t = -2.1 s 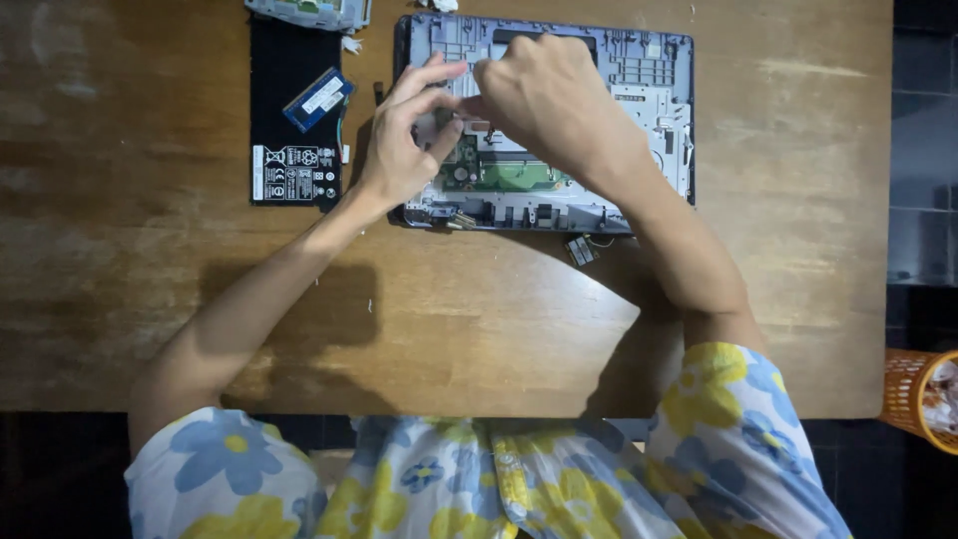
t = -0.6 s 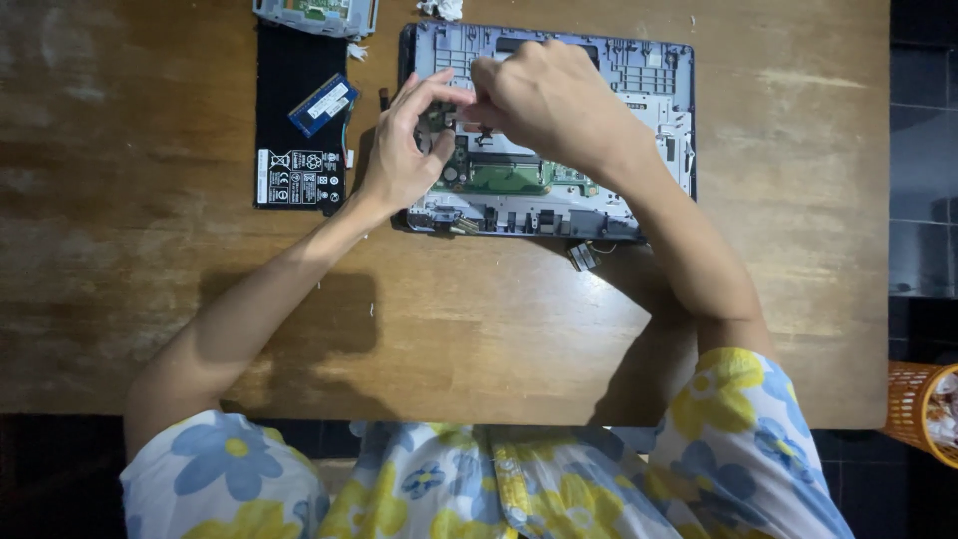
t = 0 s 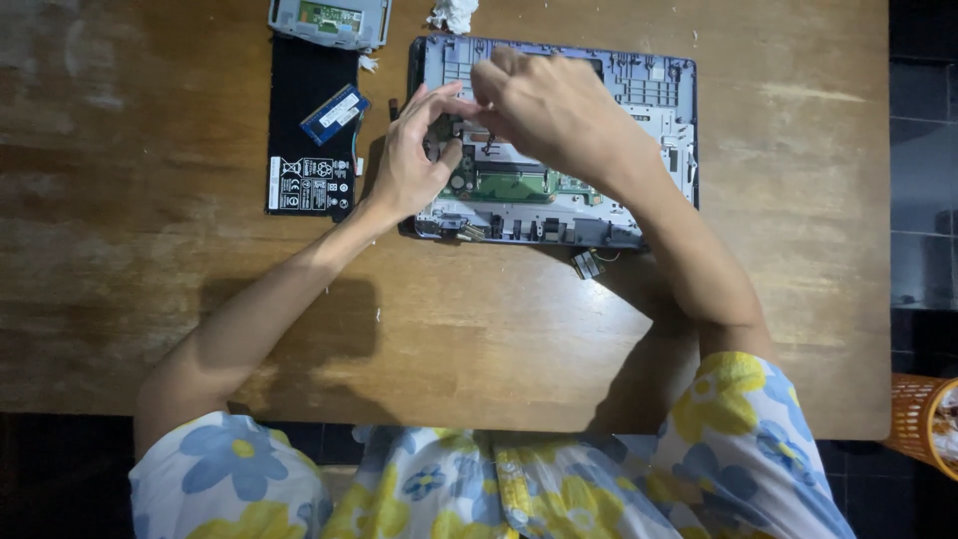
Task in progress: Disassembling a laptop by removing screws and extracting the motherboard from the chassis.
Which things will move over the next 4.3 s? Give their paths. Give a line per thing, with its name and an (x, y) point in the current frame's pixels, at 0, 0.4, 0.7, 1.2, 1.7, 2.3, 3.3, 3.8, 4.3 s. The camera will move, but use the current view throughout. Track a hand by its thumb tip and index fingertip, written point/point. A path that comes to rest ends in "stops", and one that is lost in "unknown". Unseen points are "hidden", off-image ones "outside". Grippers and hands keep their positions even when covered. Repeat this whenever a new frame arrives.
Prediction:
blue RAM module: (335, 114) (335, 114) (335, 114) (335, 114) (335, 114) (335, 114) (339, 115) (336, 114) (375, 113)
red-handled screwdriver: (488, 105) hidden hidden hidden (501, 107) (509, 109) (383, 124) (365, 174) (365, 174)
crumpled white tissue: (454, 13) (454, 13) (454, 13) (454, 13) (454, 13) (454, 13) (454, 13) (454, 13) (477, 62)
left hand: (454, 142)/(471, 109) (454, 143)/(474, 125) (452, 143)/(473, 129) (452, 142)/(471, 128) (451, 143)/(471, 128) (453, 136)/(472, 116) (343, 127)/(332, 104) (341, 126)/(326, 104) (365, 113)/(350, 105)
right hand: (456, 112)/(497, 99) (494, 130)/(524, 113) (489, 126)/(521, 128) (471, 133)/(503, 117) (480, 113)/(517, 106) (483, 113)/(531, 104) (378, 168)/(373, 164) (419, 96)/(408, 100) (463, 4)/outside

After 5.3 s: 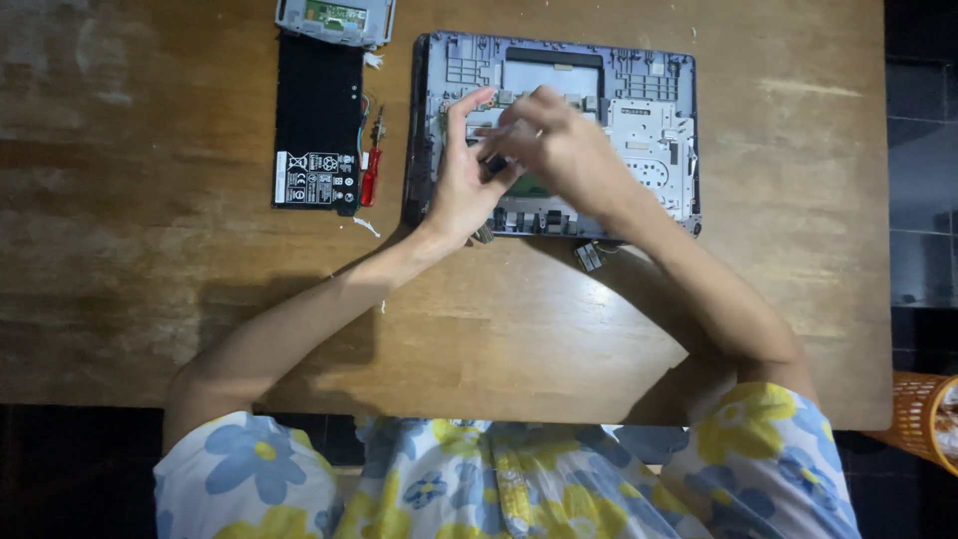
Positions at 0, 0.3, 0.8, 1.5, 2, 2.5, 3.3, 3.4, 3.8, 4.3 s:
blue RAM module: (495, 162) (515, 149) (506, 156) (516, 154) (501, 157) (500, 151) (498, 156) (503, 154) (494, 165) (498, 165)
crumpled white tissue: (519, 132) (536, 106) (522, 157) (534, 148) (518, 157) (519, 157) (520, 158) (520, 158) hidden hidden
left hand: (525, 172)/(486, 90) (525, 169)/(494, 91) stops
right hand: (513, 142)/(491, 142) (534, 114)/(529, 123) (520, 140)/(532, 144) (542, 131)/(548, 133) (534, 146)/(528, 145) (526, 160)/(530, 144) (519, 161)/(520, 154) (520, 152)/(526, 149) (506, 165)/(492, 154) (511, 168)/(487, 153)

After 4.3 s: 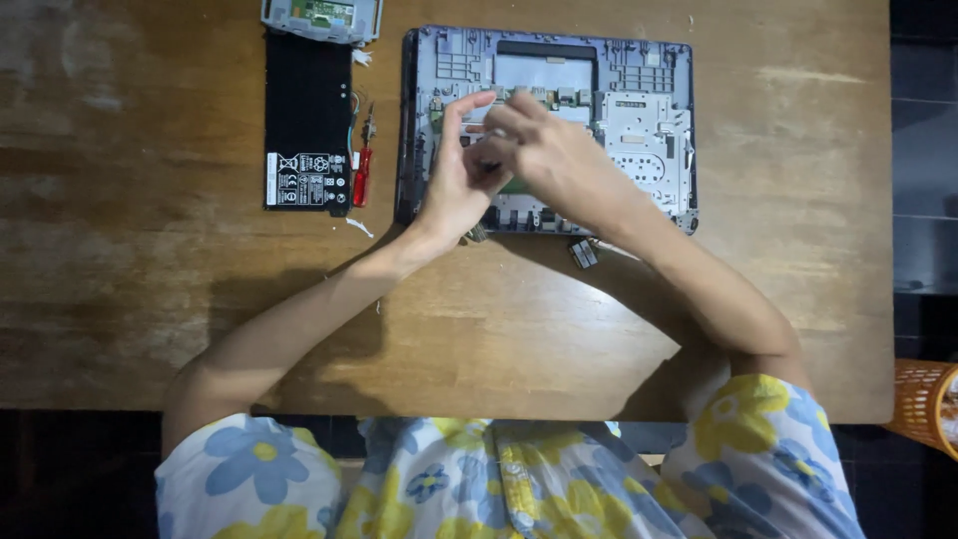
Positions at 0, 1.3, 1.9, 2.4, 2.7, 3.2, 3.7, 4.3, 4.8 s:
blue RAM module: (489, 165) (513, 153) (493, 164) (500, 159) (516, 153) (519, 153) (503, 150) (498, 150) (496, 135)
crumpled white tissue: hidden hidden hidden hidden hidden hidden (525, 133) (522, 143) (503, 142)
left hand: (518, 168)/(488, 95) (522, 171)/(494, 99) (517, 172)/(490, 97) (519, 174)/(493, 97) (518, 175)/(494, 101) (519, 171)/(500, 106) (522, 167)/(490, 97) (513, 167)/(491, 107) (487, 115)/(512, 113)
right hand: (503, 167)/(478, 153) (528, 105)/(524, 116) (514, 153)/(495, 144) (528, 144)/(516, 138) (539, 119)/(545, 116) (591, 96)/(581, 101) (535, 142)/(534, 139) (528, 158)/(522, 154) (504, 158)/(497, 162)

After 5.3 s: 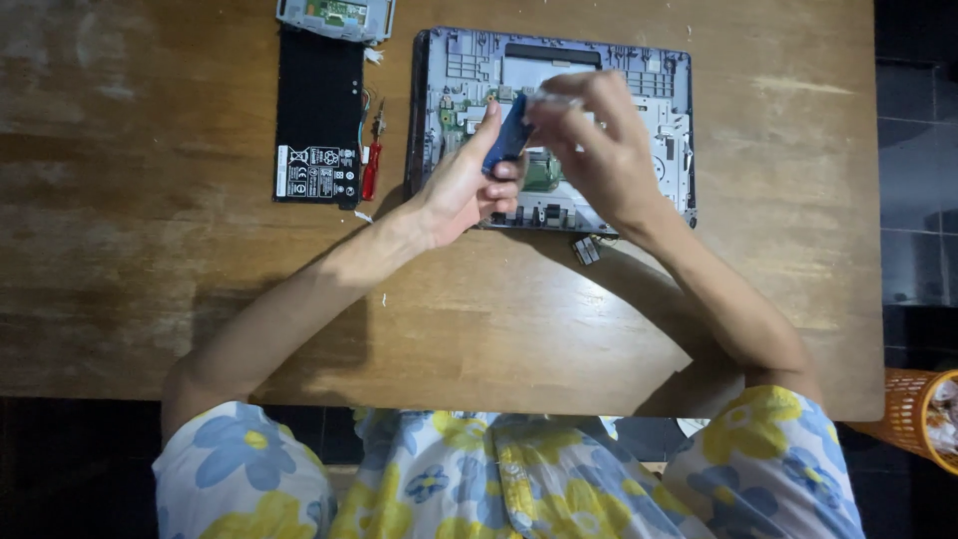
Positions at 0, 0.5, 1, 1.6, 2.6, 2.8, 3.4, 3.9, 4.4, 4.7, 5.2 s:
blue RAM module: (507, 135) (510, 134) (510, 141) (503, 133) (505, 152) (500, 147) (517, 118) (516, 98) (519, 118) stops
crumpled white tissue: (551, 103) (545, 119) (552, 117) (524, 145) (525, 109) (526, 109) (531, 99) (521, 104) (532, 85) (528, 82) (527, 90)
left hand: (495, 108)/(517, 162) (502, 112)/(532, 139) (505, 118)/(533, 138) (496, 112)/(534, 102) (499, 117)/(531, 127) (493, 113)/(523, 137) (515, 145)/(530, 98) (508, 130)/(519, 91) (503, 140)/(514, 98) (507, 141)/(519, 93) (513, 144)/(509, 88)
right hand: (533, 115)/(542, 106) (539, 128)/(537, 123) (542, 125)/(544, 121) (516, 163)/(521, 158) (516, 123)/(518, 118) (512, 124)/(514, 111) (525, 105)/(528, 100) (520, 117)/(512, 126) (531, 87)/(520, 96) (522, 89)/(512, 96) (526, 86)/(522, 85)

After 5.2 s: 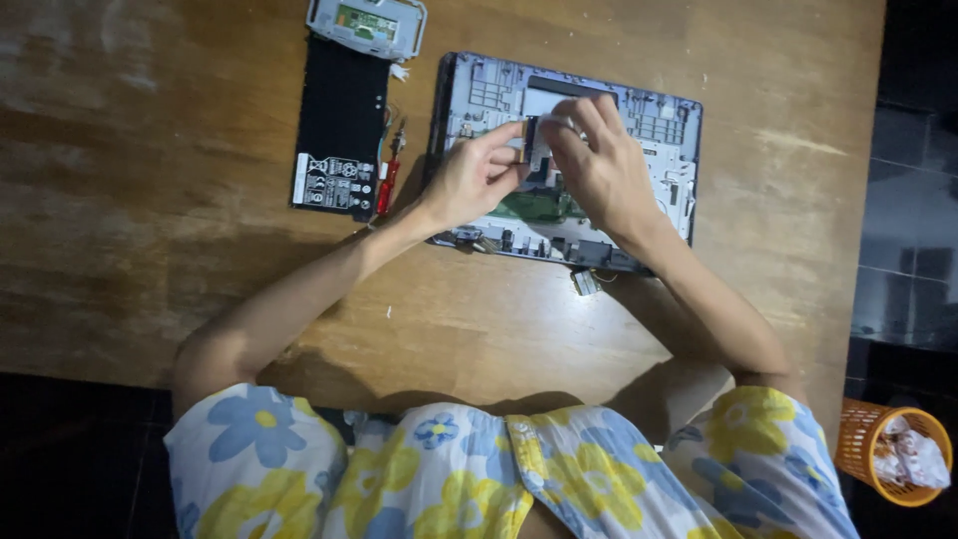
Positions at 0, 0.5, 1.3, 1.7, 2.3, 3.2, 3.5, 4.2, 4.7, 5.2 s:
blue RAM module: (539, 151) (427, 28) (356, 42) (340, 57) (322, 75) (356, 85) (352, 87) (379, 119) (427, 131) (436, 134)
crumpled white tissue: (549, 130) (464, 93) (444, 49) (444, 49) (444, 49) (444, 49) (444, 49) (444, 49) (444, 49) hidden
small black brush: hidden hidden hidden hidden hidden hidden hidden (512, 108) (556, 166) (543, 165)
left hand: (529, 175)/(531, 120) (425, 32)/outside (361, 52)/(308, 1) (348, 65)/(310, 23) (328, 88)/(305, 44) (362, 91)/(342, 50) (363, 95)/(338, 49) (388, 128)/(364, 84) (435, 138)/(421, 97) (439, 141)/(431, 105)
right hand: (550, 127)/(546, 125) (506, 113)/(455, 93) (402, 179)/(395, 184) (418, 168)/(390, 179) (401, 184)/(428, 200) (388, 212)/(398, 224) (420, 183)/(411, 203) (502, 117)/(507, 113) (541, 184)/(538, 178) (527, 176)/(524, 175)

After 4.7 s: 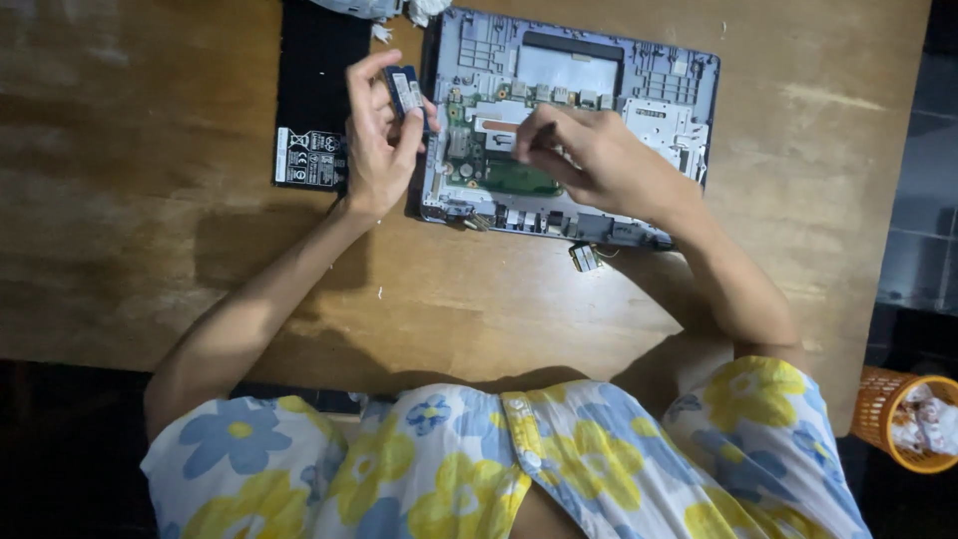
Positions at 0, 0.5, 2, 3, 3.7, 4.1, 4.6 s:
blue RAM module: (407, 99) (415, 102) (419, 105) (445, 134) (446, 131) (467, 130) (527, 200)
small black brush: (545, 135) (531, 133) (564, 139) (531, 139) (535, 154) (585, 172) (643, 192)
left hand: (417, 107)/(397, 61) (420, 110)/(407, 70) (424, 115)/(415, 74) (449, 144)/(447, 101) (449, 142)/(445, 100) (471, 131)/(428, 62) (524, 212)/(558, 111)
right hand: (529, 155)/(525, 149) (515, 147)/(510, 146) (557, 162)/(558, 160) (516, 157)/(520, 161) (521, 161)/(520, 170) (644, 133)/(605, 140) (548, 226)/(549, 197)

